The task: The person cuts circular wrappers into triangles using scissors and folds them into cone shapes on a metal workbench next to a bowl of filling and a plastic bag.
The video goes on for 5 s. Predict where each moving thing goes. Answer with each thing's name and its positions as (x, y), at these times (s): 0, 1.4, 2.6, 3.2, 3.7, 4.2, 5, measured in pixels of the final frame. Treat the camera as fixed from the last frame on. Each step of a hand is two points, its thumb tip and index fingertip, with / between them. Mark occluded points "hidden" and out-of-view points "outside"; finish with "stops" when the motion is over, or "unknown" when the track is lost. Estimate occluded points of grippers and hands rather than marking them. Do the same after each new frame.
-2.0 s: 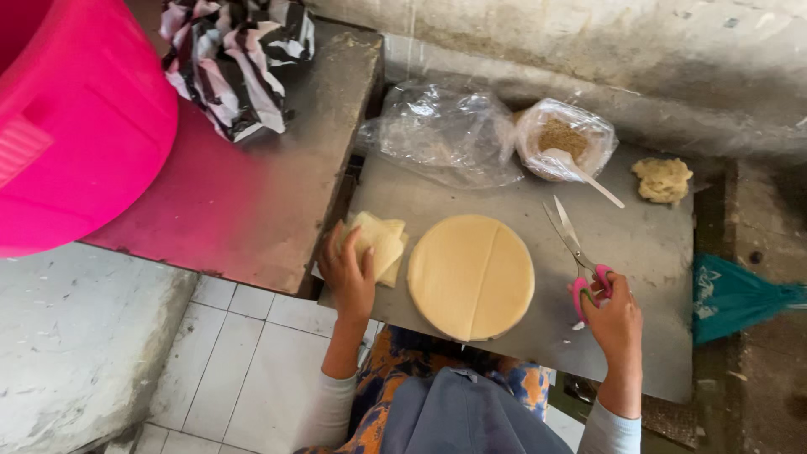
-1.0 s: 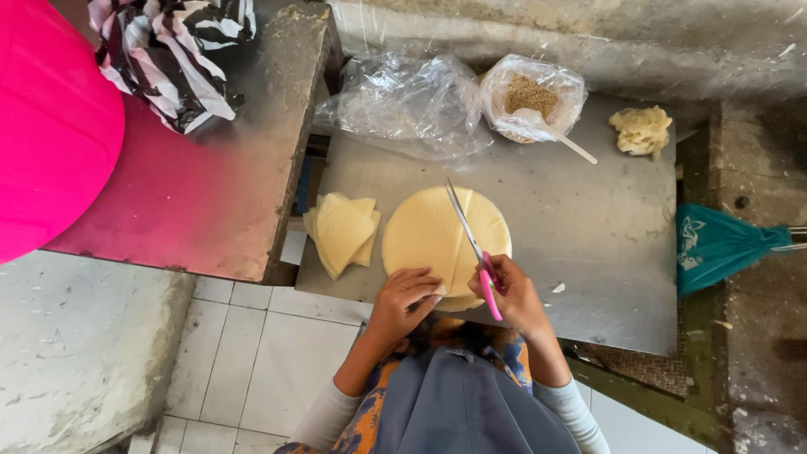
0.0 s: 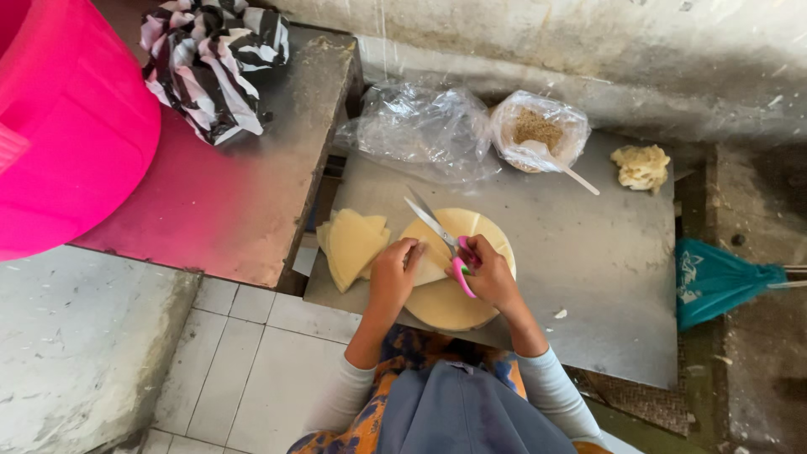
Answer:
pink-handled scissors: (453, 247) (476, 248) (487, 252) (473, 261) (476, 261) (477, 257) (474, 254)
left hand: (423, 247)/(417, 248) (424, 228)/(416, 227) (416, 238)/(406, 238) (417, 241)/(401, 222) (418, 240)/(419, 227) (417, 239)/(414, 230) (424, 246)/(426, 237)
right hand: (447, 270)/(464, 246) (457, 272)/(473, 263) (466, 281)/(480, 266) (459, 282)/(474, 270) stops

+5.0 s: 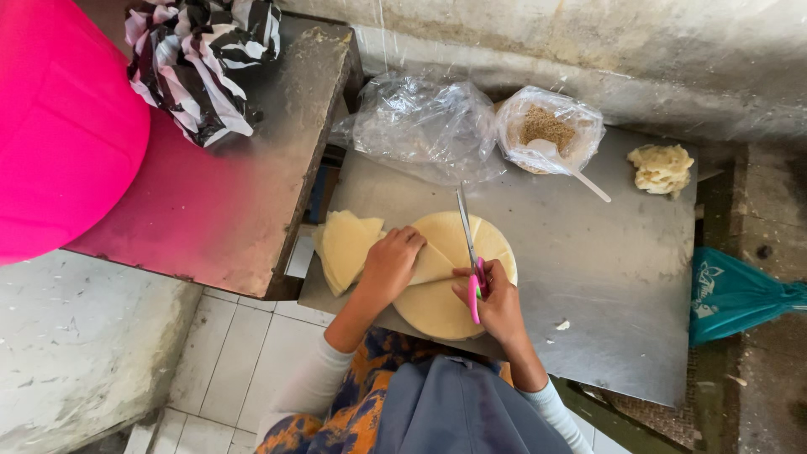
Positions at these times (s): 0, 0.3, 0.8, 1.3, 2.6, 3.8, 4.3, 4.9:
pink-handled scissors: (473, 261) (470, 258) (423, 270) (439, 253) (494, 338) (477, 342) (468, 336) (457, 329)
bunch of cut pastry wrappers: (427, 261) (429, 256) (416, 253) (414, 258) (441, 263) (428, 278) (423, 280) (422, 286)
left hand: (421, 252)/(423, 242) (421, 283)/(427, 253) (418, 282)/(424, 253) (382, 278)/(429, 288) (428, 261)/(436, 257) (424, 278)/(424, 270) (416, 279)/(417, 273) (415, 284)/(416, 279)
right hand: (457, 286)/(475, 277) (451, 279)/(471, 268) (437, 283)/(447, 264) (443, 269)/(455, 252) (509, 372)/(479, 357) (483, 365)/(488, 378) (479, 351)/(483, 374) (470, 344)/(474, 369)

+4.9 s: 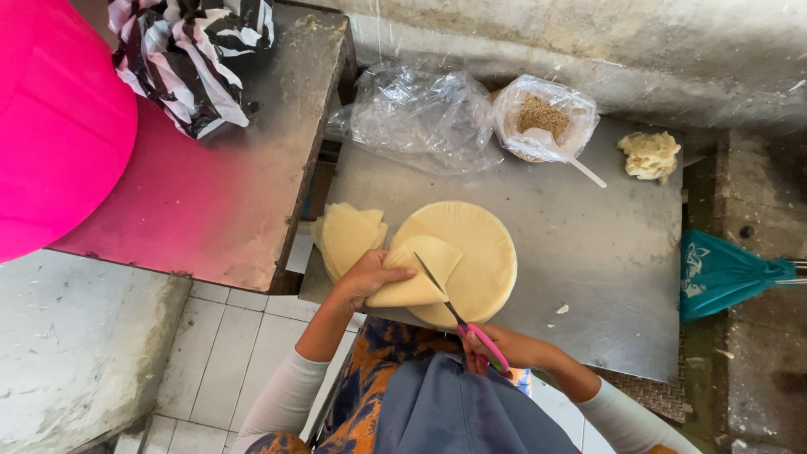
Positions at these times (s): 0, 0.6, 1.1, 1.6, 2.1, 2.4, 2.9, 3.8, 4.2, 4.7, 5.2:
pink-handled scissors: (456, 315) (455, 310) (450, 310) (442, 300) (437, 297) (442, 295) (497, 292) (472, 311) (474, 298) (472, 299) (473, 306)
bunch of cut pastry wrappers: (420, 274) (418, 275) (415, 278) (410, 279) (407, 281) (403, 290) (429, 269) (443, 191) (446, 202) (444, 212) (435, 210)
left hand: (413, 272)/(413, 267) (411, 275)/(412, 270) (410, 279)/(411, 275) (406, 280)/(407, 276) (404, 282)/(405, 278) (404, 287)/(410, 281) (424, 263)/(430, 251) (423, 194)/(442, 180) (420, 207)/(437, 188) (417, 208)/(431, 188) (403, 210)/(414, 188)
right hand: (470, 329)/(473, 355) (462, 326)/(467, 345) (459, 327)/(467, 346) (450, 313)/(452, 332) (445, 307)/(453, 328) (451, 316)/(453, 327) (504, 332)/(470, 321) (493, 352)/(450, 340) (488, 337)/(444, 321) (511, 353)/(443, 332) (498, 343)/(467, 348)

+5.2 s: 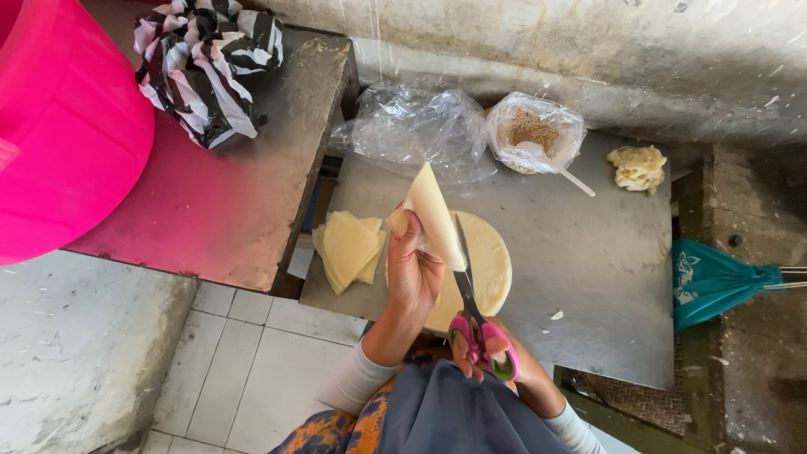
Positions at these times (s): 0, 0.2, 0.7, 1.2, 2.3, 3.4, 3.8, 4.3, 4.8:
pink-handled scissors: (470, 309) (460, 312) (454, 309) (456, 310) (458, 315) (462, 303) (462, 297) (444, 298) (521, 255)
bunch of cut pastry wrappers: (434, 217) (433, 227) (426, 232) (428, 235) (434, 248) (445, 256) (445, 257) (413, 254) (410, 270)
left hand: (403, 216)/(414, 197) (409, 220)/(419, 200) (402, 226)/(407, 205) (407, 230)/(410, 208) (419, 241)/(413, 222) (421, 243)/(423, 231) (421, 245)/(424, 233) (426, 252)/(429, 240) (403, 264)/(418, 253)
right hand: (495, 342)/(466, 351) (481, 354)/(450, 359) (488, 361)/(442, 346) (453, 338)/(446, 341) (450, 340)/(444, 338) (453, 328)/(443, 315) (467, 327)/(444, 321) (450, 323)/(441, 325) (522, 279)/(542, 276)

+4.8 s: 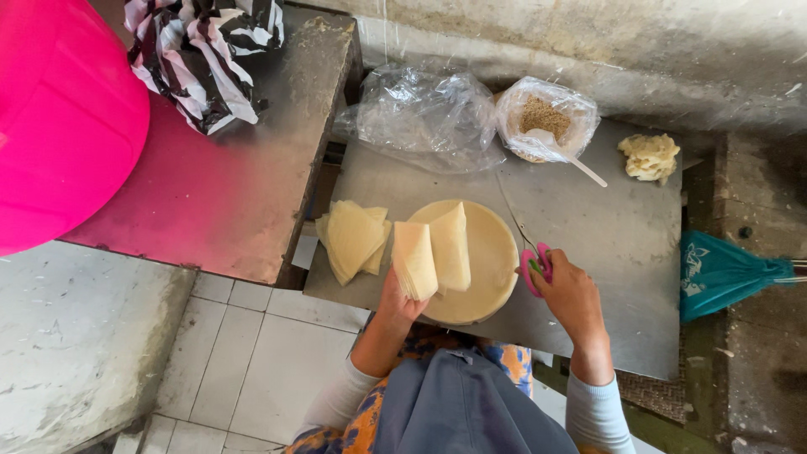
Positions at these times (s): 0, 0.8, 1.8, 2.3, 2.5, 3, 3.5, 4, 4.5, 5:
bunch of cut pastry wrappers: (414, 259) (418, 279) (347, 279) (355, 278) (390, 275) (437, 271) (451, 259) (442, 267) (440, 265) (361, 235)
bunch of cut pastry wrappers: (450, 248) (450, 248) (410, 257) (422, 262) (439, 275) (439, 275) (439, 275) (439, 282) (440, 289) hidden
left hand: (407, 253)/(421, 241) (411, 270)/(425, 262) (342, 262)/(356, 234) (354, 264)/(366, 235) (401, 276)/(398, 239) (435, 253)/(437, 224) (423, 259)/(439, 222) (430, 256)/(421, 232) (443, 272)/(427, 250) (347, 233)/(322, 218)
right hand: (528, 270)/(548, 267) (484, 257)/(477, 235) (449, 249)/(455, 235) (441, 279)/(443, 269) (457, 280)/(470, 263) (456, 288)/(450, 267) (470, 267)/(475, 260) (471, 300)/(458, 285) (466, 301)/(455, 287) (472, 286)/(480, 260)

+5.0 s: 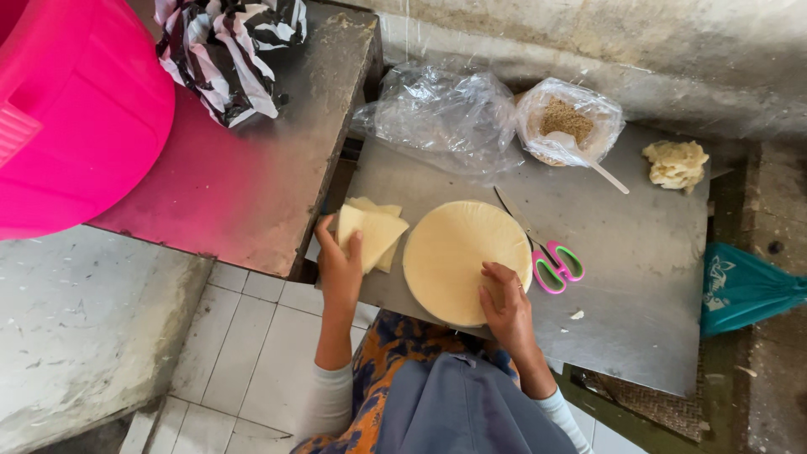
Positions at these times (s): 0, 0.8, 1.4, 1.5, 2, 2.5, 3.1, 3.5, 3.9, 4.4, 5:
left hand: (358, 232)/(333, 216) (447, 310)/(443, 292) (443, 291)/(435, 276) (437, 277)/(426, 262) (441, 268)/(429, 259) (473, 267)/(472, 236) (471, 248)/(469, 221) (473, 235)/(469, 215) (476, 244)/(468, 227) (472, 267)/(469, 237) (467, 263)/(470, 247)
right hand: (482, 288)/(490, 263) (467, 303)/(467, 297) (490, 296)/(485, 278) (490, 284)/(496, 273) (494, 275)/(505, 273) (491, 281)/(506, 274) (493, 283)/(506, 276) (493, 276)/(507, 269) (489, 276)/(504, 269) (485, 278)/(503, 269) (492, 279)/(513, 263)

